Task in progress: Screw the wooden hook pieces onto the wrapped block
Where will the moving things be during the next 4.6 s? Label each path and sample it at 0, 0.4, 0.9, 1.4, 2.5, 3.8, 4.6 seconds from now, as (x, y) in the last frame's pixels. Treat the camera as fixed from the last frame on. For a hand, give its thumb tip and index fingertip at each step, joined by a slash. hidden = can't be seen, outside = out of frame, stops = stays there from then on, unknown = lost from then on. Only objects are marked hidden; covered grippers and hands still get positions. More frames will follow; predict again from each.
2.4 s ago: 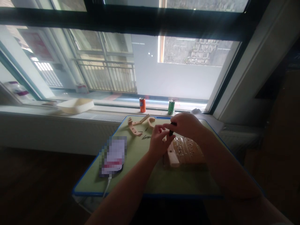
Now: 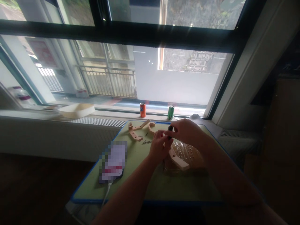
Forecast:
black-handled screwdriver: (170, 134) (171, 136) (172, 133) (171, 136) (182, 126) (175, 134) (177, 129)
wooden hook piece: (178, 160) (178, 160) (177, 160) (178, 161) (174, 158) (173, 159) (172, 156)
left hand: (171, 140)/(171, 140) (172, 142)/(171, 135) (172, 140)/(171, 138) (173, 142)/(171, 142) (170, 138)/(171, 136) (151, 142)/(154, 144) (166, 135)/(166, 135)
right hand: (166, 132)/(173, 132) (166, 131)/(174, 132) (168, 131)/(170, 132) (165, 131)/(170, 129) (180, 115)/(185, 122) (170, 146)/(166, 132) (170, 135)/(168, 132)

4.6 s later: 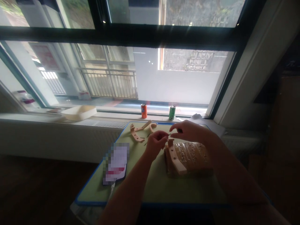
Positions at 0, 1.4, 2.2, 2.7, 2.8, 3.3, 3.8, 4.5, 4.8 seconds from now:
black-handled screwdriver: (180, 131) (187, 122) (177, 144) (174, 145) (174, 146) (173, 143) (178, 143) (177, 141) (178, 144)
wooden hook piece: (175, 159) (178, 164) (177, 165) (177, 165) (176, 166) (177, 164) stops
small metal screw: (169, 135) hidden hidden hidden hidden hidden (175, 158) stops
left hand: (168, 137)/(168, 137) (178, 158)/(177, 157) (177, 161)/(174, 159) (176, 161)/(175, 160) (176, 161)/(174, 160) (175, 157)/(177, 153) (179, 152)/(178, 150) (176, 146)/(178, 144) (179, 150)/(178, 143)
right hand: (172, 137)/(170, 133) (181, 122)/(178, 123) (170, 125)/(182, 131) (165, 128)/(177, 133) (164, 128)/(176, 134) (165, 134)/(169, 137) (175, 139)/(184, 141) (177, 136)/(177, 133) (176, 137)/(185, 139)

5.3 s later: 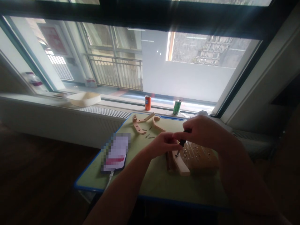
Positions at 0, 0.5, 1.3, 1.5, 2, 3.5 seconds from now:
left hand: (182, 149)/(180, 144) (181, 146)/(182, 145) (181, 149)/(182, 145) (181, 149)/(183, 146) (176, 140)/(177, 139) (176, 139)/(179, 138)
right hand: (179, 134)/(190, 137) (180, 134)/(183, 132) (181, 136)/(190, 138) (182, 138)/(188, 140) (175, 132)/(189, 135) (180, 136)/(190, 140)

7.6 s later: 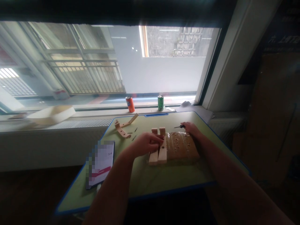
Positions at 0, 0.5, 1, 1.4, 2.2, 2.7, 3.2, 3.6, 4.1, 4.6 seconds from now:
small metal screw: hidden hidden hidden hidden hidden hidden hidden (137, 118) (161, 134) (163, 136)
left hand: (160, 146)/(167, 143) (161, 146)/(166, 142) (159, 142)/(163, 140) (136, 128)/(135, 125) (140, 136)/(139, 136) (138, 138)/(139, 139) (136, 135)/(139, 136) (139, 122)/(140, 120) (160, 137)/(162, 134) (163, 139)/(164, 135)

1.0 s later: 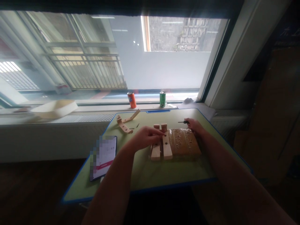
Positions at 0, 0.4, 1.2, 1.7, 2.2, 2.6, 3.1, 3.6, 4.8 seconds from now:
small metal screw: hidden hidden hidden hidden hidden (139, 114) (163, 130) (165, 132) (165, 134)
left hand: (161, 138)/(165, 136) (138, 123)/(137, 121) (142, 131)/(140, 132) (140, 134)/(140, 134) (138, 130)/(141, 131) (141, 117)/(142, 116) (162, 133)/(164, 130) (165, 135)/(166, 131) (165, 135)/(167, 134)

